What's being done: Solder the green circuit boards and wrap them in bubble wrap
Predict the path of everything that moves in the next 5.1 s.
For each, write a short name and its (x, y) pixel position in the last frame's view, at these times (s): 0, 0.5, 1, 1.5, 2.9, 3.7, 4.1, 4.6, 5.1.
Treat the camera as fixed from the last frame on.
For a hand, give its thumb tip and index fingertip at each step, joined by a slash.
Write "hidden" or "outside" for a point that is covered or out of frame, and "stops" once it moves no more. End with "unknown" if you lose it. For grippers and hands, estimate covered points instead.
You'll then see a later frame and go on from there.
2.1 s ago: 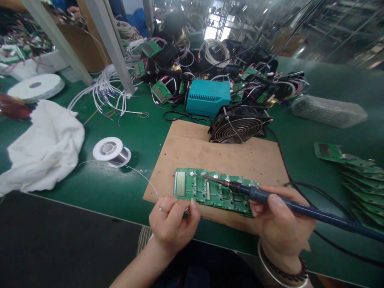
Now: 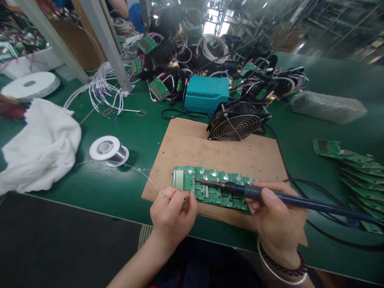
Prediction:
blue soldering iron: (280, 199) (285, 201) (251, 219) (295, 212) (284, 202) stops
strand of solder wire: (154, 186) (155, 187) (167, 196) (153, 197) (162, 193) stops
left hand: (188, 191)/(189, 202) (189, 194)/(191, 203) (214, 230)/(214, 229) (189, 205)/(190, 215) (201, 199)/(203, 211) (200, 195)/(201, 206) (200, 197)/(202, 210) (201, 195)/(201, 206) (200, 195)/(202, 206)
right hand: (258, 188)/(253, 188) (267, 191)/(261, 190) (225, 219)/(226, 221) (273, 201)/(267, 187) (261, 190)/(255, 187) (263, 190)/(256, 186) (268, 192)/(259, 187) (263, 191)/(256, 187) (266, 190)/(257, 187)

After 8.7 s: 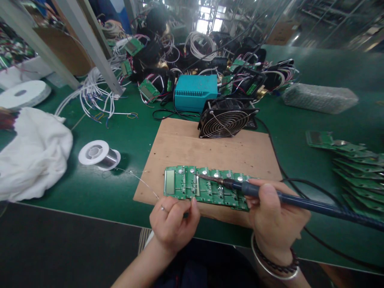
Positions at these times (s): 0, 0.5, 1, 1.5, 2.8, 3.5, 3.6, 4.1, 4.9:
blue soldering iron: (277, 198) (278, 198) (279, 198) (279, 198) (282, 199) (279, 199) (280, 199) (285, 200) (234, 225)
strand of solder wire: (152, 192) (152, 190) (152, 190) (153, 190) (153, 190) (154, 189) (154, 189) (153, 190) (161, 204)
left hand: (190, 197)/(191, 211) (190, 195)/(191, 208) (191, 195)/(192, 209) (191, 195)/(192, 208) (190, 194)/(191, 208) (192, 190)/(192, 203) (191, 192)/(191, 204) (191, 191)/(192, 203) (204, 236)/(203, 238)
right hand: (258, 184)/(247, 183) (259, 183)/(248, 183) (262, 185)/(250, 185) (263, 184)/(250, 186) (267, 186)/(252, 186) (261, 185)/(248, 187) (264, 186)/(250, 186) (270, 187)/(258, 188) (212, 226)/(207, 227)

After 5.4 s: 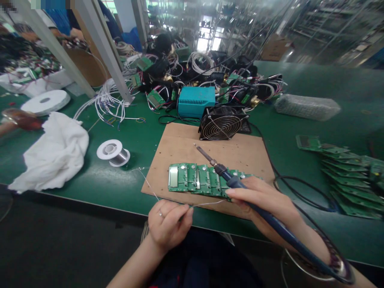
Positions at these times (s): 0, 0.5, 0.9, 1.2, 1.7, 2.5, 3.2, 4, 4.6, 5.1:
blue soldering iron: (251, 202) (281, 158) (274, 161) (272, 161) (276, 162) (276, 161) (275, 161) (273, 162) (272, 162) (277, 162)
strand of solder wire: (160, 200) (168, 181) (169, 181) (169, 180) stops
left hand: (186, 207)/(187, 209) (203, 190)/(203, 203) (200, 191)/(201, 204) (201, 189)/(202, 203) stops
right hand: (240, 200)/(226, 195) (264, 149)/(257, 155) (257, 154)/(250, 159) (256, 155)/(248, 160) (261, 154)/(253, 158) (263, 154)/(255, 159) (261, 154)/(253, 159) (258, 155)/(252, 160) (258, 156)/(250, 161) (264, 155)/(255, 160)

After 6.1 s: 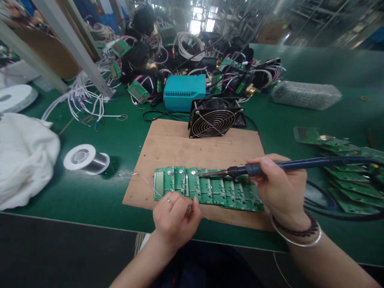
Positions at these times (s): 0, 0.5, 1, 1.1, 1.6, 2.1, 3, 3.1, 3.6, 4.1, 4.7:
blue soldering iron: (270, 166) (270, 167) (273, 166) (274, 165) (269, 166) (275, 165) (273, 166) (280, 168) (251, 229) (282, 201) (293, 157)
strand of solder wire: (154, 189) (154, 189) (154, 190) (154, 191) (154, 189) (154, 190) (155, 190) (154, 192) (158, 201) (143, 193) (158, 199)
left hand: (192, 197)/(190, 215) (192, 197)/(191, 215) (193, 197)/(192, 213) (193, 198)/(192, 215) (194, 193)/(193, 209) (193, 196)/(193, 213) (195, 196)/(194, 210) (195, 202)/(196, 214) (212, 227)/(215, 235) (201, 208)/(202, 210) (193, 220)/(195, 234)
right hand: (257, 159)/(250, 164) (255, 159)/(249, 165) (259, 157)/(252, 164) (261, 157)/(253, 164) (255, 159)/(248, 165) (262, 156)/(255, 164) (261, 156)/(251, 165) (273, 163)/(255, 164) (227, 228)/(215, 234) (256, 191)/(241, 195) (280, 146)/(264, 154)

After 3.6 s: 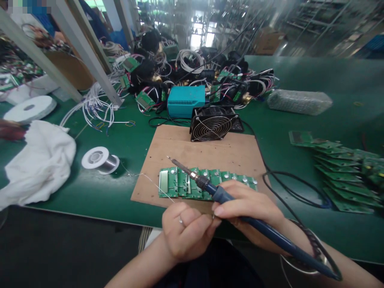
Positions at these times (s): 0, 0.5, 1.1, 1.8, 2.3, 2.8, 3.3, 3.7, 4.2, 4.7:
blue soldering iron: (242, 214) (269, 191) (282, 156) (273, 158) (270, 159) (274, 159) (270, 160) stops
strand of solder wire: (164, 194) (152, 186) (164, 194) (168, 192) stops
left hand: (211, 215)/(213, 222) (201, 199)/(203, 201) (195, 213)/(197, 224) (202, 212)/(206, 226) (202, 212)/(204, 225) (202, 212)/(205, 225) (202, 209)/(205, 222) (203, 209)/(205, 223) (205, 206)/(206, 220) (204, 207)/(207, 220)
right hand: (224, 216)/(213, 217) (248, 185)/(235, 187) (270, 147)/(257, 155) (261, 151)/(250, 157) (255, 153)/(249, 159) (261, 150)/(251, 158) (255, 153)/(247, 159) stops

